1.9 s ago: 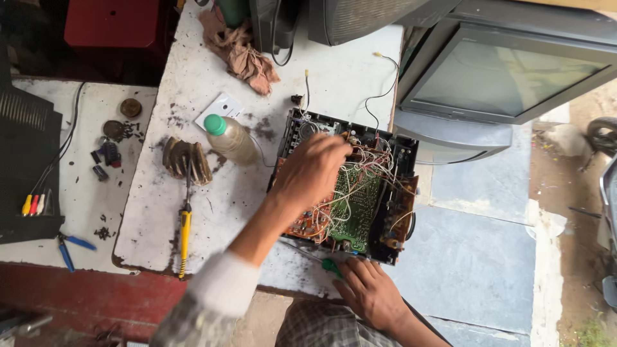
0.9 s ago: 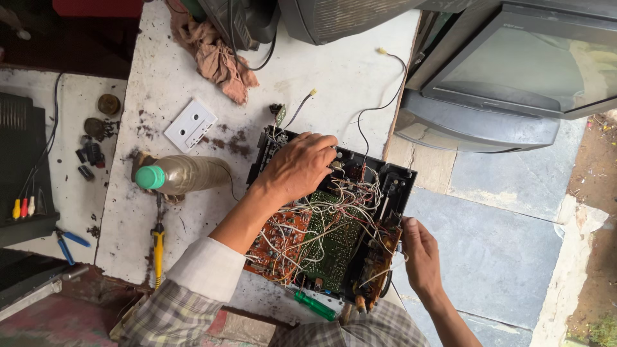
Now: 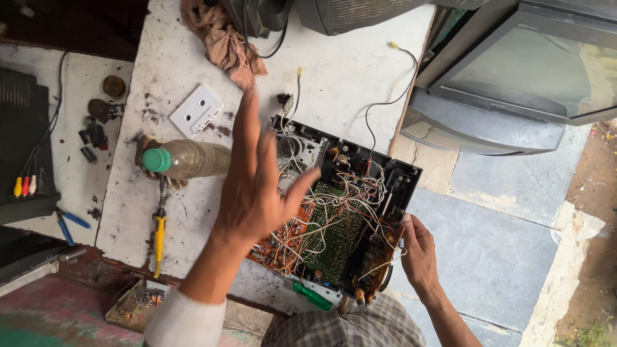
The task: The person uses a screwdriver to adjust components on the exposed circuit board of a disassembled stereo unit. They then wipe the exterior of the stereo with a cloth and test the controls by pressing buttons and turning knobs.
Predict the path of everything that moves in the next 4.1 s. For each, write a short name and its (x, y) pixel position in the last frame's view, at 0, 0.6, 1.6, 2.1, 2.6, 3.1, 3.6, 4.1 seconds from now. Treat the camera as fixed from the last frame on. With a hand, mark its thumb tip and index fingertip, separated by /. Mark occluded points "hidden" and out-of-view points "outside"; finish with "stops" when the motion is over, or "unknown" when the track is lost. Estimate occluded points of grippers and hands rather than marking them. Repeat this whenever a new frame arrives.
black disassembled stereo unit: (334, 210) (341, 220) (288, 178) (285, 192) (352, 227) (359, 257) (341, 237) (346, 227)
left hand: (319, 172)/(272, 133) (339, 312)/(339, 315) (277, 280)/(265, 265) (282, 299)/(262, 281) (326, 329)/(313, 311) (340, 331)/outside (324, 335)/outside (350, 121)/(345, 109)
right hand: (407, 218)/(389, 228) (427, 221)/(422, 214) (387, 230)/(380, 227) (381, 248)/(375, 244) (488, 259)/(433, 234) (487, 281)/(418, 248) (447, 263)/(403, 239) (440, 240)/(404, 221)

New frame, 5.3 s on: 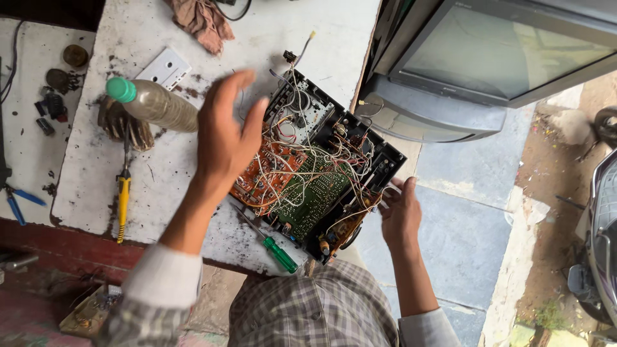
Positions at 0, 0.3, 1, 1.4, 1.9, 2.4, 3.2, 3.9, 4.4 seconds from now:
black disassembled stereo unit: (313, 166) (313, 166) (313, 166) (313, 166) (313, 166) (322, 172) (319, 173) (334, 162) (320, 164)
green-handled screwdriver: (270, 244) (270, 244) (270, 244) (270, 244) (270, 244) (270, 244) (275, 263) (87, 230) (73, 222)
left hand: (260, 101)/(249, 74) (214, 216)/(206, 204) (229, 271)/(219, 258) (227, 276)/(216, 261) (248, 274)/(245, 261) (256, 245)/(253, 238) (275, 291)/(286, 279) (72, 257)/(87, 261) (63, 266)/(81, 248)
right hand: (413, 179)/(392, 178) (400, 134)/(392, 140) (380, 122)/(371, 123) (405, 118)/(406, 97) (437, 197)/(442, 186) (382, 242)/(362, 241) (377, 233)/(367, 231) (374, 224)/(369, 221) (361, 240)/(370, 223)

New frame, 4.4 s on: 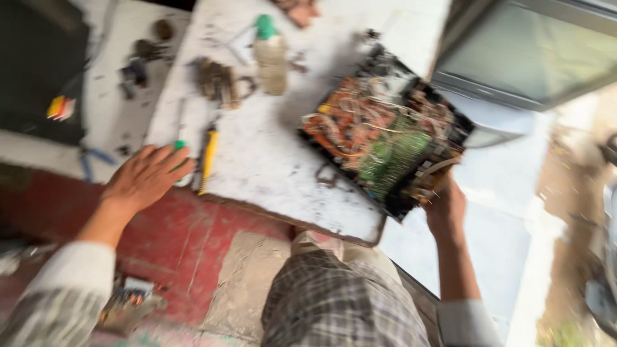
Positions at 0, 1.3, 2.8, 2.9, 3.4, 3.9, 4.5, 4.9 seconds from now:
black disassembled stereo unit: (388, 133) (427, 82) (402, 66) (403, 64) (415, 60) (412, 56) (412, 57) (415, 61)
left hand: (172, 174)/(190, 162) (357, 86)/(357, 57) (341, 15)/(335, 15) (342, 8)/(337, 10) (351, 0)/(358, 6) (346, 3)/(351, 13) stops
right hand: (425, 198)/(434, 182) (543, 40)/(543, 75) (387, 123)/(384, 121) (370, 126)/(365, 119) (381, 97)/(374, 92) (368, 98)/(360, 94) (376, 100)/(367, 89) (376, 91)/(372, 83)

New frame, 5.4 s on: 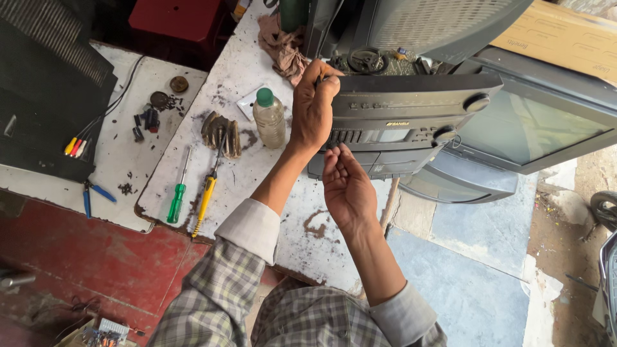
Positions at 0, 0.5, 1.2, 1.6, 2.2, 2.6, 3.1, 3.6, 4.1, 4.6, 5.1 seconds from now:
black disassembled stereo unit: (391, 120) (392, 117) (399, 121) (398, 117) (375, 124) (361, 127) (380, 99) (365, 163) (427, 164) (426, 151) (423, 153)
pinkish-brown cloth: (282, 49) (282, 49) (282, 49) (282, 49) (282, 49) (282, 49) (276, 55) (440, 118) (544, 165) (427, 182) (391, 184)
left hand: (334, 81)/(338, 87) (334, 83)/(338, 89) (339, 82)/(344, 89) (341, 84)/(346, 89) (359, 100)/(366, 103) (221, 50)/(223, 59) (267, 56)/(269, 58) (423, 99)/(432, 56) (421, 146)/(409, 107) (419, 148)/(419, 115) (418, 137)/(416, 109)

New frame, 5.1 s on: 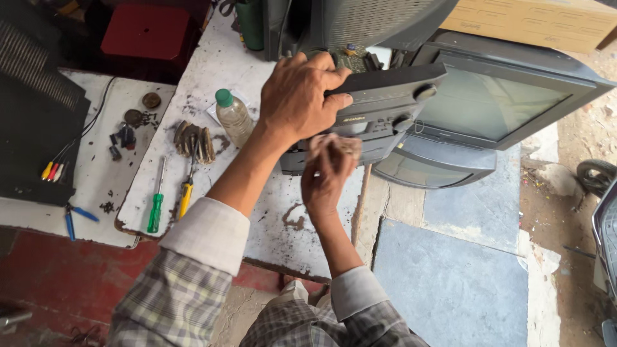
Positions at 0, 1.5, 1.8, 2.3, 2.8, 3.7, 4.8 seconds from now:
black disassembled stereo unit: (359, 116) (356, 113) (352, 109) (347, 107) (339, 109) (364, 113) (366, 111)
pinkish-brown cloth: (335, 150) (326, 178) (345, 176) (335, 172) (341, 171) (419, 157) (426, 135)
left hand: (351, 100)/(346, 74) (351, 89)/(350, 66) (349, 86)/(347, 64) (349, 84)/(345, 61) (345, 84)/(338, 63) (358, 93)/(356, 70) (359, 83)/(357, 71)
right hand: (322, 149)/(323, 136) (351, 168)/(342, 175) (363, 162)/(357, 165) (350, 161)/(345, 162) (350, 164)/(341, 167) (395, 159)/(388, 158) (448, 109)/(447, 108)

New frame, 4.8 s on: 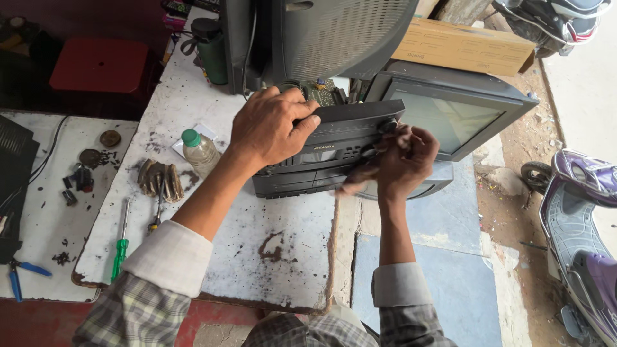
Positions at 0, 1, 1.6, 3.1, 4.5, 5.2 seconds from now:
pinkish-brown cloth: (384, 159) (327, 178) (353, 179) (411, 167) (297, 163) (304, 180)
left hand: (316, 121)/(314, 109) (310, 125)/(313, 113) (310, 124)/(311, 114) (297, 144)/(308, 91) (297, 130)/(309, 99) (298, 124)/(308, 93)
right hand: (400, 134)/(399, 133) (289, 158)/(279, 151) (355, 151)/(353, 140) (429, 123)/(425, 120) (340, 209)/(329, 195) (348, 200)/(348, 205)

